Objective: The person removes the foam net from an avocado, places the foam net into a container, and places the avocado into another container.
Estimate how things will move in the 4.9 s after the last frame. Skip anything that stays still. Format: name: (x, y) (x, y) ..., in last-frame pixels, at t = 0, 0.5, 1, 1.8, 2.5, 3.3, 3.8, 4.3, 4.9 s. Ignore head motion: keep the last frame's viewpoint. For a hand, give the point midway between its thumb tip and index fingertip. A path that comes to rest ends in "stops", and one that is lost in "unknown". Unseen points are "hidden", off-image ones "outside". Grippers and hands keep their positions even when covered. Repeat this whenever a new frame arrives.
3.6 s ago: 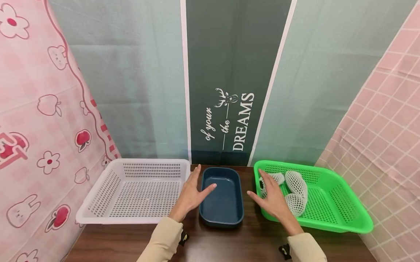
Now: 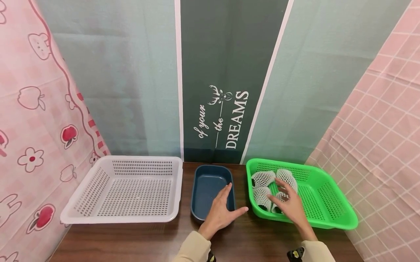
right hand: (278, 189) (284, 190) (285, 191) (285, 194) (287, 197) (289, 199) (290, 201) stops

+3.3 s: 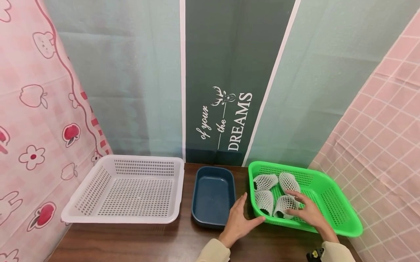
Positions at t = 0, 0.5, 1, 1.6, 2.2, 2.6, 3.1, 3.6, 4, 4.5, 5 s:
left hand: (260, 206) (261, 204) (262, 203) (264, 203) (268, 204) (268, 203) (269, 204) (269, 205) (268, 206) (269, 209) (268, 210)

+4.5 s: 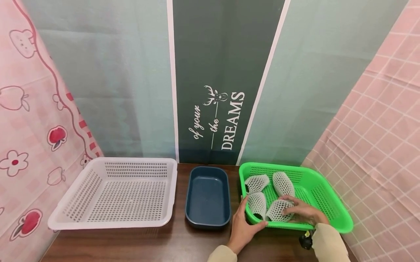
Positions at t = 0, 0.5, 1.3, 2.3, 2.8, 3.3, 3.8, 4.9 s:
white foam net sleeve: (280, 210) (279, 211) (280, 208) (285, 203) (286, 199) (287, 197) (287, 193) (272, 194)
dark green avocado: (280, 211) (279, 211) (281, 209) (286, 203) (286, 199) (288, 197) (288, 193) (274, 194)
left hand: (262, 209) (261, 210) (262, 209) (264, 201) (262, 193) (262, 191) (261, 189) (265, 192)
right hand: (287, 208) (287, 209) (288, 207) (295, 201) (296, 198) (297, 196) (299, 192) (284, 194)

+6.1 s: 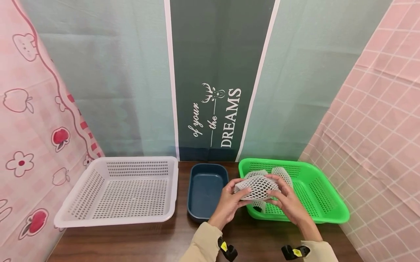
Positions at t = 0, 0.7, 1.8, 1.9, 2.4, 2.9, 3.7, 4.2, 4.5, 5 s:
white foam net sleeve: (257, 188) (248, 189) (235, 191) (235, 191) (229, 194) (224, 199) (214, 208) (210, 217) (209, 224) (208, 233)
dark green avocado: (259, 188) (250, 189) (237, 191) (236, 191) (231, 194) (225, 199) (216, 208) (212, 217) (211, 223) (210, 233)
left hand: (252, 187) (244, 187) (230, 188) (229, 188) (223, 191) (218, 197) (209, 207) (205, 216) (203, 223) (203, 233)
right hand: (273, 185) (266, 187) (253, 190) (251, 190) (246, 193) (241, 197) (231, 208) (227, 216) (225, 224) (223, 233)

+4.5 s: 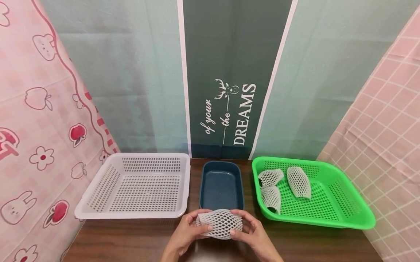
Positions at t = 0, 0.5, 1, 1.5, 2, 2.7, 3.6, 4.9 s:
white foam net sleeve: (220, 223) (220, 233) (218, 240) (218, 239) (218, 237) (218, 237) (217, 237) (223, 236)
dark green avocado: (222, 223) (221, 233) (220, 240) (219, 239) (219, 237) (219, 237) (216, 237) (205, 234)
left hand: (215, 222) (215, 233) (214, 238) (213, 237) (213, 237) (204, 234) (208, 239) (208, 235)
right hand: (237, 225) (235, 234) (233, 241) (233, 241) (233, 240) (232, 239) (234, 240) (238, 238)

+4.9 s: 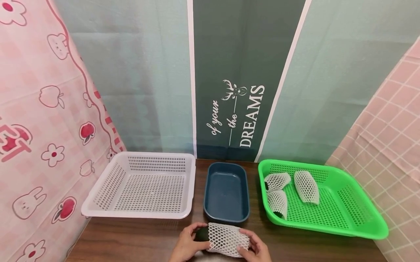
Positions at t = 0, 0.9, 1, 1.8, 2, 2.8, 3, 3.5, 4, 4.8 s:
white foam net sleeve: (228, 239) (242, 232) (242, 227) (236, 207) (234, 205) (228, 200) (228, 201) (224, 199) (221, 199) (219, 202)
dark green avocado: (209, 237) (196, 237) (196, 236) (179, 205) (176, 201) (170, 191) (171, 189) (174, 187) (175, 189) (174, 196)
left hand: (212, 237) (198, 239) (198, 238) (182, 208) (180, 204) (175, 193) (177, 190) (179, 190) (180, 192) (178, 200)
right hand: (243, 242) (260, 237) (260, 232) (256, 212) (253, 210) (244, 202) (242, 200) (238, 199) (232, 199) (227, 205)

